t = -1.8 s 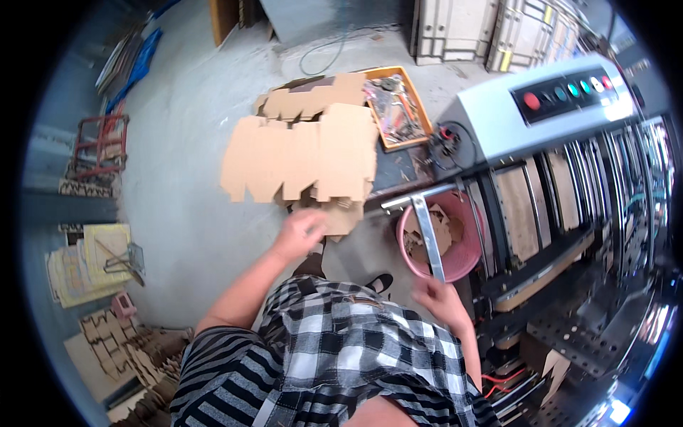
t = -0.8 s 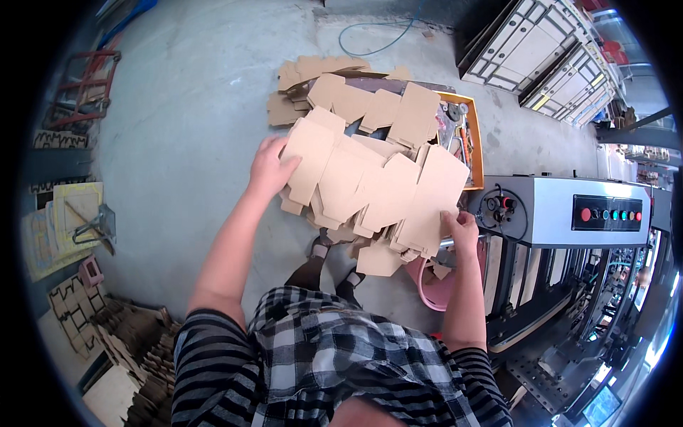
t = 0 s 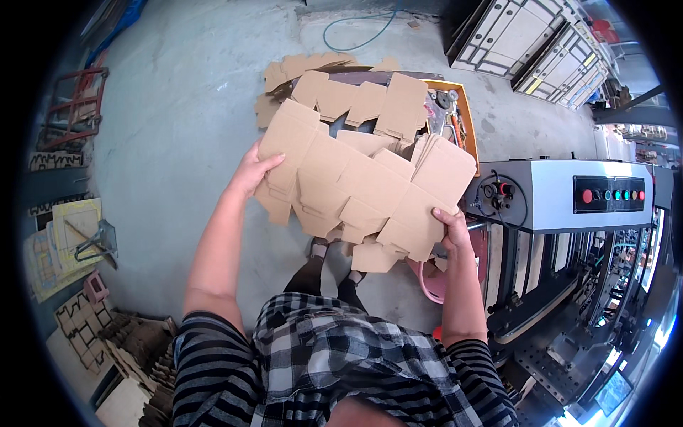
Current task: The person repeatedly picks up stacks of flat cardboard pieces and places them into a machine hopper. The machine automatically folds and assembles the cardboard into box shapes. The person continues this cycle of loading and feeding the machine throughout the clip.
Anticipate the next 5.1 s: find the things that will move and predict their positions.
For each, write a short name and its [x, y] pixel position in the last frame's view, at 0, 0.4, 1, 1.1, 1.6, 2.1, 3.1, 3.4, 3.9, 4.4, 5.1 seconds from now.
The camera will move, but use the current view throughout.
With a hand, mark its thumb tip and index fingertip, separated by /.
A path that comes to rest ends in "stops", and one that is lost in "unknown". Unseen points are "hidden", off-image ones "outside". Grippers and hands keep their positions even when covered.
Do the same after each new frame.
stack of flat cardboard blanks: [361, 185] [370, 187] [367, 193] [367, 193] [369, 202] [366, 200] [517, 249] [549, 408] [553, 417] [550, 400] [554, 398]
left hand: [283, 155]/[275, 135] [259, 161]/[236, 114] [273, 208]/[255, 137] [273, 209]/[256, 137] [269, 208]/[269, 151] [277, 200]/[273, 147] [372, 173]/[323, 76] [488, 248]/[516, 184] [504, 342]/[539, 318] [487, 346]/[521, 323] [473, 340]/[505, 323]
right hand: [434, 211]/[435, 196] [461, 231]/[468, 204] [442, 235]/[442, 219] [436, 235]/[440, 219] [460, 252]/[495, 191] [373, 221]/[385, 165] [495, 301]/[519, 261] [526, 424]/[542, 407] outside [549, 412]/[549, 406] [555, 414]/[552, 408]

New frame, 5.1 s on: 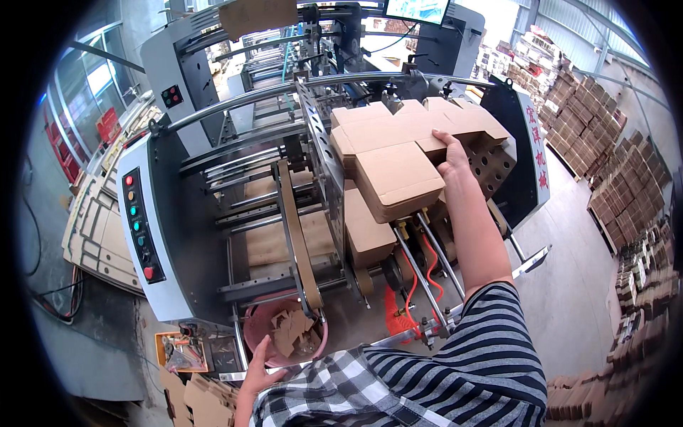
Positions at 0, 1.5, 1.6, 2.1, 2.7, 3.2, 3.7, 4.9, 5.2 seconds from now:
stack of flat cardboard blanks: [408, 144] [392, 200] stops
left hand: [286, 374]/[267, 337] [293, 384]/[284, 362] [294, 383]/[286, 360] [297, 390]/[286, 368] [295, 400]/[285, 375] [296, 402]/[285, 378] [302, 393]/[293, 371] [308, 388]/[300, 368] [306, 387]/[299, 367]
right hand: [433, 126]/[431, 130] [424, 176]/[424, 181] [426, 176]/[426, 181] [461, 168]/[452, 185] [385, 261]/[388, 263] [370, 255]/[375, 255] [405, 218]/[410, 222] [449, 219]/[450, 218] [450, 223]/[453, 220]

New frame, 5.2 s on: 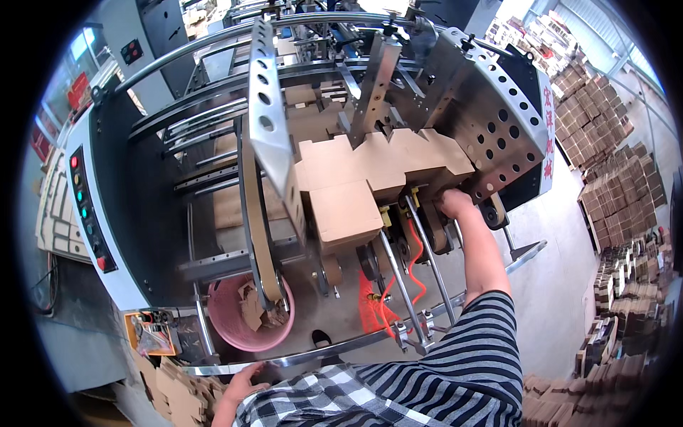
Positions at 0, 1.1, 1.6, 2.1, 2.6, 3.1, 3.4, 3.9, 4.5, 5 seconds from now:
stack of flat cardboard blanks: hidden [202, 406] [198, 407] [195, 413] [181, 418] [191, 413] [186, 419] [188, 409] stops
left hand: [269, 386]/[261, 362] outside outside outside outside outside outside [198, 424]/[172, 415] [196, 418]/[171, 413] [194, 416]/[172, 411]
right hand: [441, 206]/[444, 203] [191, 374]/[200, 360] [189, 378]/[195, 367] [189, 384]/[189, 371] [182, 393]/[173, 371] [185, 365]/[181, 353] [181, 380]/[165, 371] [186, 377]/[174, 368] [199, 377]/[182, 370] [172, 422]/[150, 415]

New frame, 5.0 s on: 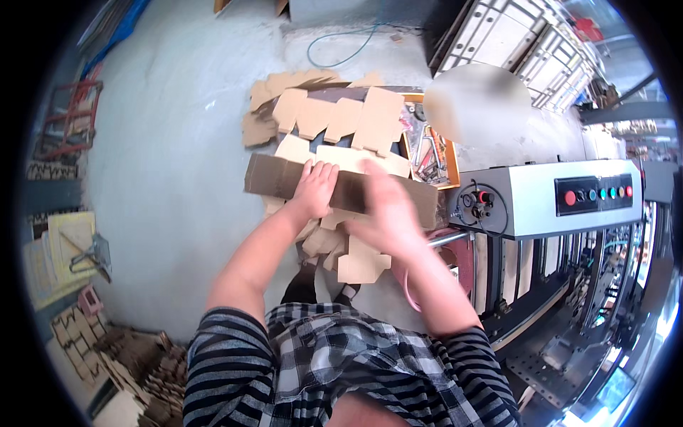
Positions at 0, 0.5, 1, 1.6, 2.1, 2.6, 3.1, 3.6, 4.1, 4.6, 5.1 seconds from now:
stack of flat cardboard blanks: [344, 190] [374, 191] [572, 390] [554, 417] [542, 393] [530, 384] [524, 373] [525, 372] [536, 393] stops
left hand: [332, 205]/[335, 166] [346, 190]/[370, 157] [512, 416]/[533, 424] [503, 408]/[519, 417] [489, 396]/[507, 400] [483, 387]/[504, 386] [477, 374]/[497, 367] [476, 372]/[493, 368] [492, 390]/[500, 388] [500, 381]/[505, 375] [499, 386]/[503, 379]
right hand: [365, 211]/[373, 162] [365, 206]/[383, 170] [546, 412]/[564, 391] outside [543, 401]/[542, 397] [532, 388]/[524, 381] [529, 403]/[519, 398] [531, 403]/[520, 395] [509, 397]/[504, 395] [507, 387]/[503, 384] [496, 403]/[495, 402]

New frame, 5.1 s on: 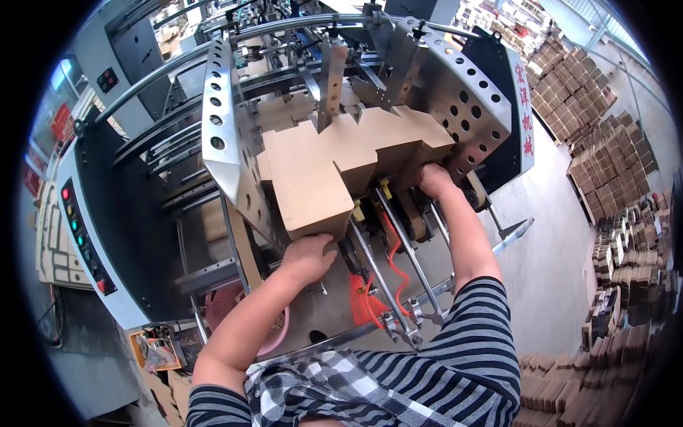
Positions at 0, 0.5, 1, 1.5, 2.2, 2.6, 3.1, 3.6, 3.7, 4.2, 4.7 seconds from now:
single flat cardboard blank: hidden hidden hidden hidden [230, 413] [230, 413] [234, 414] [223, 414] [216, 410] [155, 404] [203, 420]
left hand: [334, 256]/[330, 239] [339, 266]/[335, 244] [343, 284]/[342, 254] [317, 352]/[319, 330] outside/[237, 411] outside outside [226, 423]/[210, 416] [226, 423]/[210, 417] [222, 422]/[207, 416] outside/[222, 423]
right hand: [421, 181]/[421, 181] [413, 188]/[418, 187] [431, 176]/[432, 176] [429, 187]/[431, 181] [254, 400]/[246, 388] [248, 386]/[245, 366] [252, 391]/[248, 387] [258, 403]/[256, 402] [257, 402]/[255, 402] [179, 409]/[176, 400] outside

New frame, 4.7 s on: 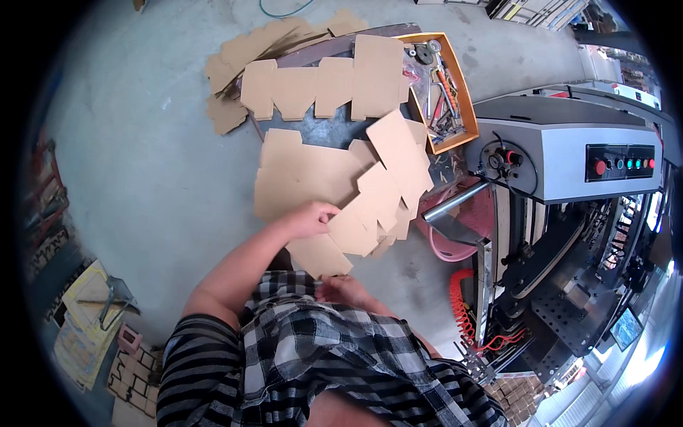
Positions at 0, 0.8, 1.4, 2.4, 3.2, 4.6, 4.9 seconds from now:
stack of flat cardboard blanks: [331, 181] [345, 179] [352, 182] [365, 187] [364, 175] [352, 186] [355, 187]
single flat cardboard blank: [365, 203] [340, 199] [342, 203] [347, 211] [352, 201] [323, 206] [325, 207]
single flat cardboard blank: hidden hidden hidden [373, 162] hidden [363, 140] [372, 120]
left hand: [327, 229]/[340, 213] [266, 164]/[247, 152] [277, 176]/[263, 153] [270, 204]/[249, 159] [263, 163]/[262, 134] [247, 158]/[267, 128] [344, 113]/[359, 83]
right hand: [325, 278]/[321, 284] [414, 183]/[429, 181] [410, 200]/[418, 186] [428, 230]/[432, 210] [435, 208]/[450, 177] [423, 215]/[433, 186] [422, 216]/[431, 186]

